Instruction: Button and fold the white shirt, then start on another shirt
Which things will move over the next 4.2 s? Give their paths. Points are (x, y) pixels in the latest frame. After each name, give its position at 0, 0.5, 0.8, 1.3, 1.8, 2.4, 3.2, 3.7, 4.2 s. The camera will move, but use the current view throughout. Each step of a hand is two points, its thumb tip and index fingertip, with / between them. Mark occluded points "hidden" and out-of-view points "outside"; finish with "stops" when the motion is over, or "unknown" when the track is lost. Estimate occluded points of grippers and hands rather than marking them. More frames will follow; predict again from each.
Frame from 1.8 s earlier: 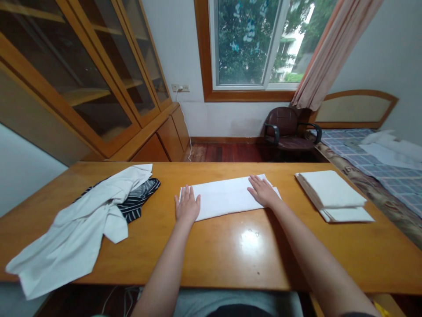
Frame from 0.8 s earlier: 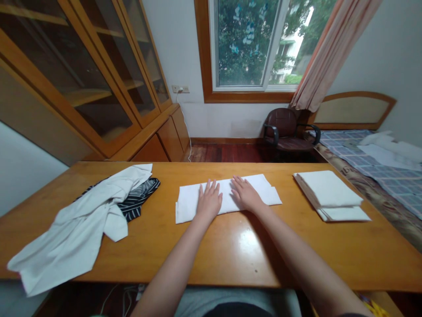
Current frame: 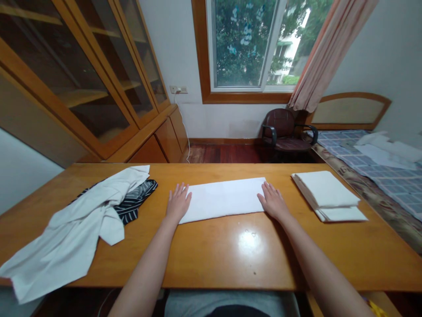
left hand: (190, 193)/(189, 185) (179, 193)/(179, 186) (183, 194)/(184, 186) (222, 198)/(221, 188) (202, 194)/(200, 185) (177, 199)/(175, 191) (186, 199)/(176, 190) (175, 200)/(173, 192) (214, 197)/(214, 187)
right hand: (260, 195)/(262, 185) (264, 199)/(268, 190) (268, 202)/(271, 193) (241, 193)/(242, 183) (254, 195)/(257, 185) (273, 197)/(271, 191) (278, 199)/(276, 193) (280, 201)/(275, 193) (251, 195)/(248, 186)

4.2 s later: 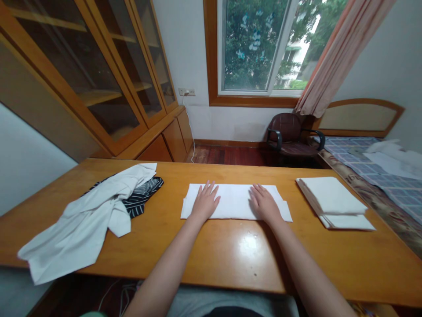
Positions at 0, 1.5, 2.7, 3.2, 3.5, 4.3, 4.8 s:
white folded shirt: (235, 202) (234, 202) (233, 206) (233, 206) (232, 206) (231, 210) (228, 210)
left hand: (218, 197)/(218, 187) (197, 195)/(199, 186) (226, 203)/(225, 192) (198, 201)/(197, 192) (190, 202)/(187, 194) (193, 205)/(187, 195) (189, 201)/(183, 184)
right hand: (254, 197)/(251, 188) (271, 201)/(269, 191) (232, 204)/(232, 193) (263, 203)/(264, 195) (266, 205)/(264, 198) (268, 206)/(263, 200) (248, 212)/(241, 205)

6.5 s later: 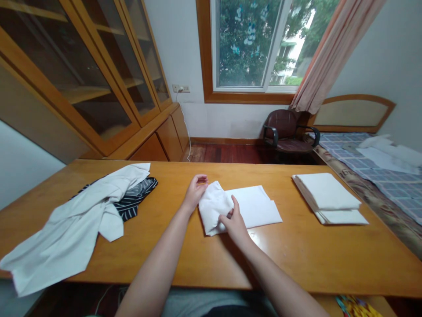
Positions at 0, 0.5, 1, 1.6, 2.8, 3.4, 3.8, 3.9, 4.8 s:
left hand: (209, 185)/(207, 178) (213, 194)/(213, 186) (211, 190)/(212, 183) (220, 210)/(222, 200) (213, 233)/(217, 232) (222, 243)/(229, 226) (220, 240)/(227, 223) (217, 228)/(222, 212) (202, 204)/(200, 193)
right hand: (221, 216)/(231, 197) (229, 217)/(236, 202) (230, 217)/(234, 203) (237, 206)/(234, 199) (224, 195)/(222, 184) (216, 201)/(211, 196) (224, 193)/(221, 187) (226, 193)/(223, 186) (229, 224)/(225, 207)

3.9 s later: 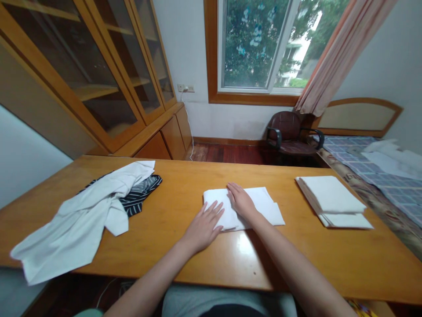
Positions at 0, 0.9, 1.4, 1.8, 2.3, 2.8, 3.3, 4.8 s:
white folded shirt: (240, 210) (240, 210) (235, 213) (223, 211) (216, 206) (218, 206) (221, 207) (228, 209)
left hand: (221, 227)/(226, 211) (206, 203)/(204, 192) (205, 213)/(194, 197) (192, 204)/(184, 188) (197, 191)/(196, 172) (199, 190)/(198, 172) (223, 195)/(223, 179) (223, 205)/(226, 192)
right hand: (229, 192)/(226, 186) (232, 223)/(228, 206) (227, 226)/(222, 210) (229, 225)/(221, 215) (231, 220)/(223, 212) (210, 217)/(204, 202) (214, 220)/(207, 201) (243, 210)/(243, 193)

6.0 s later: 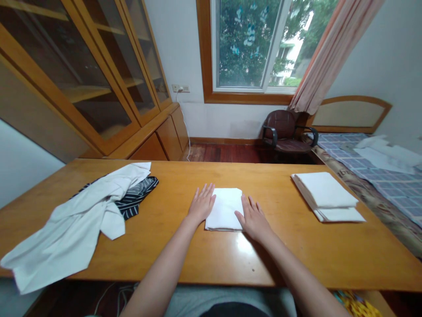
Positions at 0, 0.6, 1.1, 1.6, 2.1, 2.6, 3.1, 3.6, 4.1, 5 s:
left hand: (215, 197)/(215, 186) (215, 210)/(206, 193) (216, 204)/(205, 190) (218, 207)/(212, 195) (208, 189)/(203, 193) (225, 211)/(228, 199) (225, 212)/(227, 197) (198, 194)/(201, 192) (199, 200)/(200, 198) (222, 208)/(210, 190)

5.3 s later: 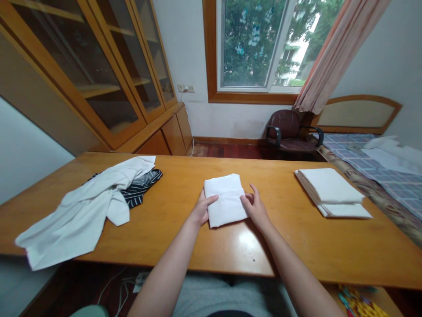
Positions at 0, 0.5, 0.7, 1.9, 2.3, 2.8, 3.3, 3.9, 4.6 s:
left hand: (219, 197)/(215, 184) (215, 197)/(212, 184) (220, 198)/(215, 183) (221, 199)/(223, 188) (228, 199)/(227, 188) (218, 195)/(216, 185) (207, 198)/(206, 191) (213, 195)/(204, 183) (210, 195)/(203, 181)
right hand: (242, 197)/(250, 185) (243, 194)/(245, 182) (240, 196)/(244, 182) (242, 194)/(237, 184) (229, 196)/(227, 186) (235, 198)/(238, 185) (247, 200)/(244, 192) (242, 203)/(237, 194) (243, 193)/(237, 192)

